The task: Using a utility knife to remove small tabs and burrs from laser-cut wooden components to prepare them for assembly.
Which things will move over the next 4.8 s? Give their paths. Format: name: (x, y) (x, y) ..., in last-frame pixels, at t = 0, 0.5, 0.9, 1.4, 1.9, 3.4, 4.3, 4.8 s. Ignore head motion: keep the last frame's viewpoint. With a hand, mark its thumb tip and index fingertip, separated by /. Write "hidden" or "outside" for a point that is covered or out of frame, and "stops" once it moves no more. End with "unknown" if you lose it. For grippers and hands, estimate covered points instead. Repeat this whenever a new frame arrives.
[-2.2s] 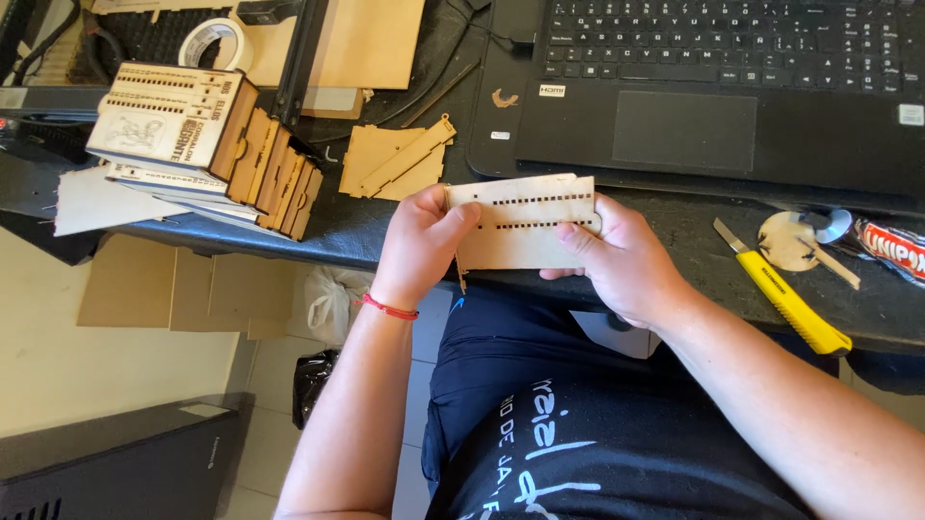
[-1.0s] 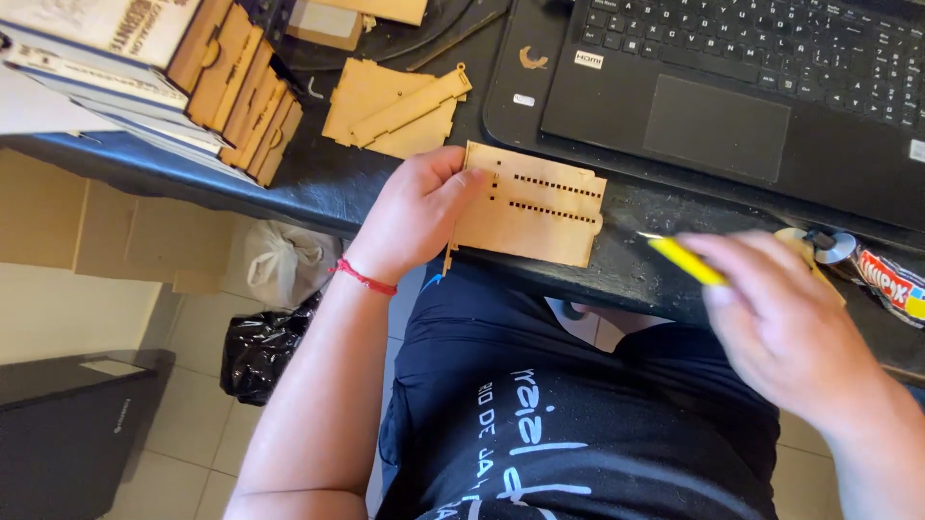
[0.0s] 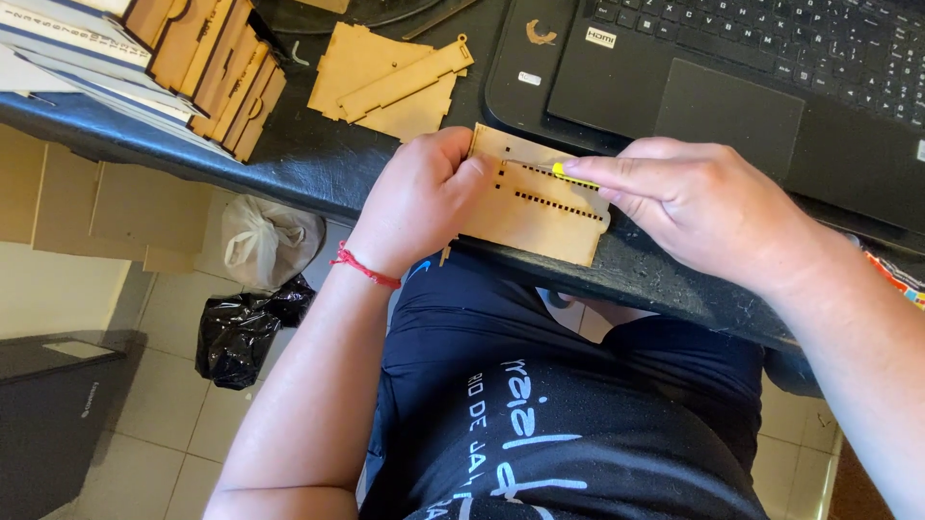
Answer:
perforated wooden panel assembly: (535, 198) (533, 196) (532, 196) (531, 197) (534, 196) (631, 249) (623, 264) (650, 253)
yellow utility knife: (581, 175) (573, 176) (564, 177) (563, 175) (564, 157) (832, 316) (858, 278) (829, 271)
left hand: (475, 161)/(439, 177) (478, 158)/(442, 178) (477, 156)/(444, 181) (480, 156)/(444, 181) (478, 156)/(443, 181) (560, 211)/(548, 236) (581, 225)/(561, 207) (626, 275)/(616, 233)
right hand: (606, 194)/(565, 168) (609, 198)/(566, 171) (605, 198)/(565, 172) (615, 193)/(564, 170) (633, 183)/(567, 154) (731, 315)/(727, 264) (775, 293)/(783, 245) (770, 306)/(765, 247)

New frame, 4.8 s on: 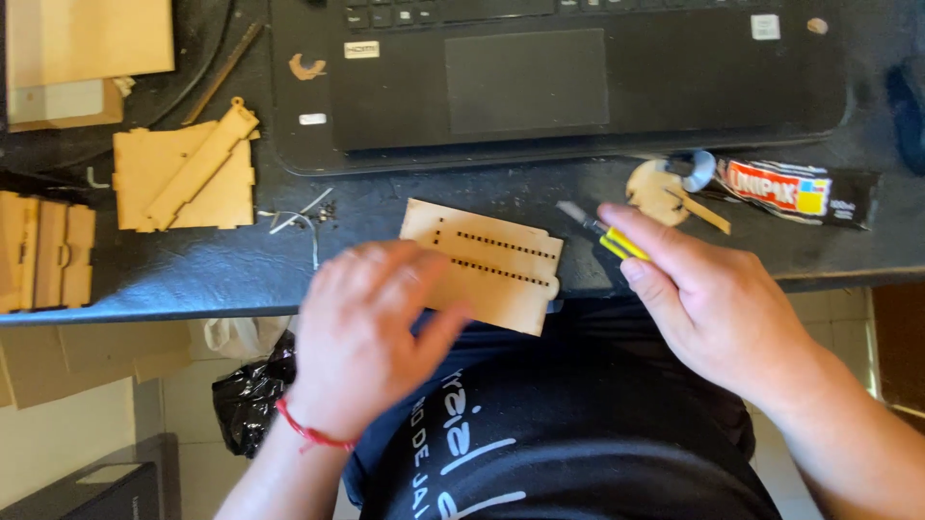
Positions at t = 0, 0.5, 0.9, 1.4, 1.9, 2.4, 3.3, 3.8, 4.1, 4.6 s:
perforated wooden panel assembly: (480, 266) (474, 272) (466, 272) stops
left hand: (463, 297)/(438, 258) (459, 315)/(444, 248) (471, 330)/(439, 250) stops
right hand: (630, 270)/(607, 210) (533, 257)/(446, 214) (524, 258)/(455, 210) (520, 256)/(453, 211) (516, 255)/(453, 211) (517, 253)/(451, 211) (548, 260)/(464, 219) (538, 253)/(473, 218) (540, 257)/(475, 220) (572, 249)/(495, 223)

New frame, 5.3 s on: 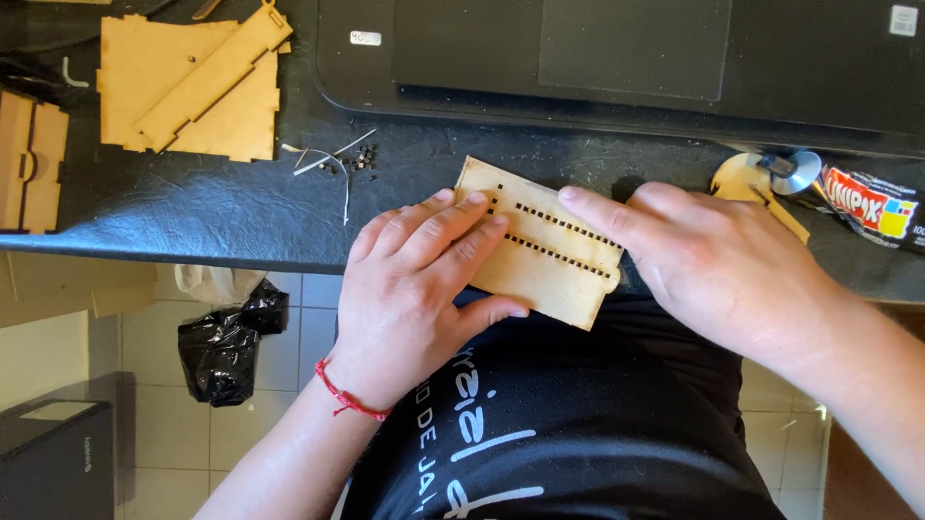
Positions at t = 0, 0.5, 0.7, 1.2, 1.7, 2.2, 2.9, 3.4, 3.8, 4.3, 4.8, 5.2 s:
yellow utility knife: hidden hidden hidden hidden hidden (643, 217) (669, 225) hidden hidden hidden hidden (681, 236)
right hand: (648, 241)/(570, 195) (645, 236)/(572, 190) (645, 240)/(572, 194) (651, 242)/(573, 195) (653, 245)/(572, 197) (666, 243)/(588, 208) (692, 249)/(619, 214) (696, 253)/(628, 214) (679, 255)/(608, 215) (686, 255)/(611, 215) (692, 260)/(619, 217) (707, 264)/(629, 223)

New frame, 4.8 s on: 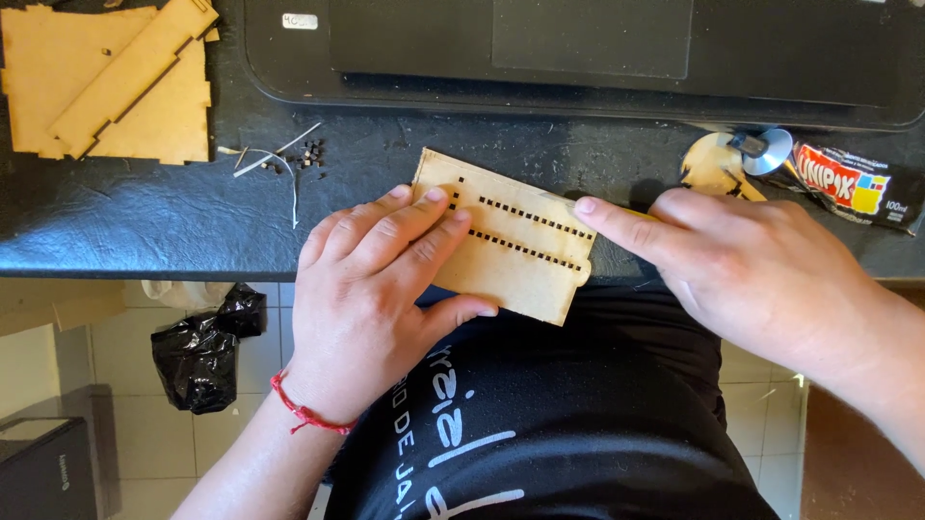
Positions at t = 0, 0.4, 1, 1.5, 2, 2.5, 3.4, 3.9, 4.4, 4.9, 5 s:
perforated wooden panel assembly: (500, 235) (499, 237) (501, 236) (510, 234) (544, 255) (579, 385) (590, 455) (638, 450) (657, 427) (647, 436) (649, 440)
yellow utility knife: hidden (652, 223) (677, 230) (679, 208) (703, 223) stops
left hand: (498, 306)/(462, 218) (498, 306)/(462, 218) (499, 306)/(462, 217) (467, 273)/(473, 245) (505, 309)/(503, 304) (518, 395)/(512, 343) (495, 519)/(519, 471) (516, 502)/(537, 482) outside/(539, 454) (479, 474)/(513, 462) (485, 472)/(517, 457)
right hand: (664, 247)/(588, 206) (679, 250)/(599, 211) (709, 264)/(633, 222) (690, 252)/(638, 206) (642, 337)/(622, 313) (576, 392)/(553, 378) (592, 456)/(569, 427) (563, 443)/(533, 390) (596, 421)/(568, 378) (578, 427)/(546, 377) (576, 431)/(546, 381)

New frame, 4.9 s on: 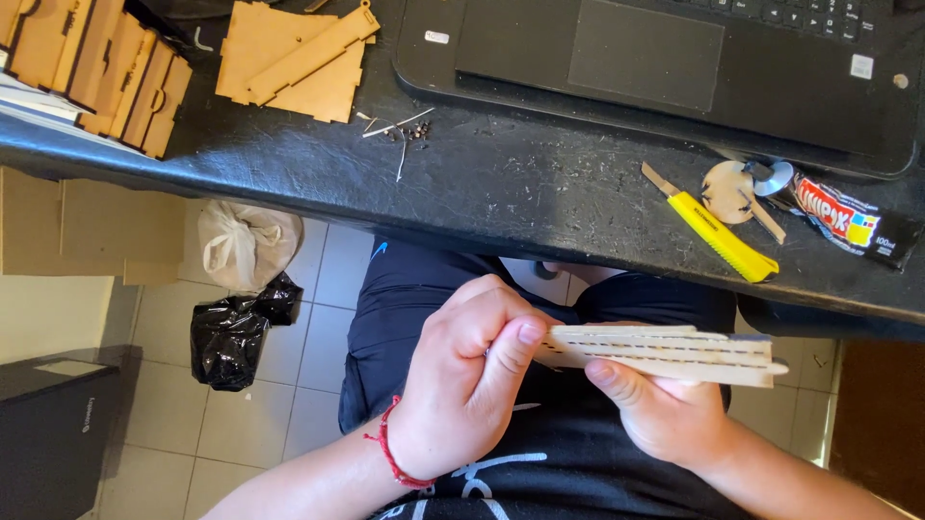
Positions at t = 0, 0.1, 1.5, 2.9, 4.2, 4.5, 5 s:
perforated wooden panel assembly: (653, 354) (655, 355) (668, 327) (671, 319) (649, 261) (659, 241) (647, 242)
left hand: (533, 321)/(550, 344) (537, 321)/(553, 342) (520, 314)/(568, 316) (518, 315)/(552, 314) (530, 296)/(544, 291) (534, 283)/(558, 272) (549, 299)/(526, 305)
right hand: (595, 369)/(572, 332) (594, 368)/(572, 334) (620, 357)/(591, 312) (630, 343)/(610, 303) (633, 305)/(613, 238) (635, 285)/(623, 210) (634, 282)/(601, 226)

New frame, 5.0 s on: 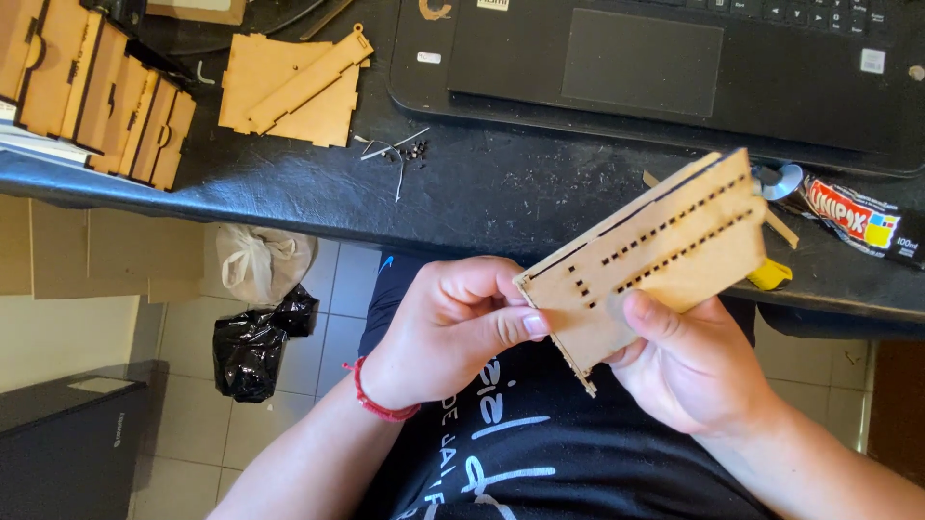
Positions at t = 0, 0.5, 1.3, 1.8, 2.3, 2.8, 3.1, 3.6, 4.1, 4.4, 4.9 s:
perforated wooden panel assembly: (646, 261) (695, 276) (701, 294) (683, 260) (658, 241) (667, 244) (692, 250) (704, 248) (719, 280) (721, 281) (661, 291)
left hand: (546, 324)/(524, 329) (558, 303)/(543, 303) (560, 280)/(545, 285) (547, 285)/(551, 272) (552, 310)/(556, 304) (546, 316)/(544, 306) (550, 297)/(558, 295) (596, 349)/(591, 372) (580, 344)/(562, 379) (581, 354)/(558, 373) (561, 371)/(555, 372)
right hand: (634, 302)/(600, 243) (652, 305)/(646, 230) (642, 308)/(654, 240) (646, 294)/(663, 209) (648, 276)/(636, 198) (636, 290)/(636, 213) (652, 285)/(672, 201) (661, 294)/(685, 221) (629, 325)/(618, 355) (638, 330)/(625, 347) (631, 349)/(613, 383)

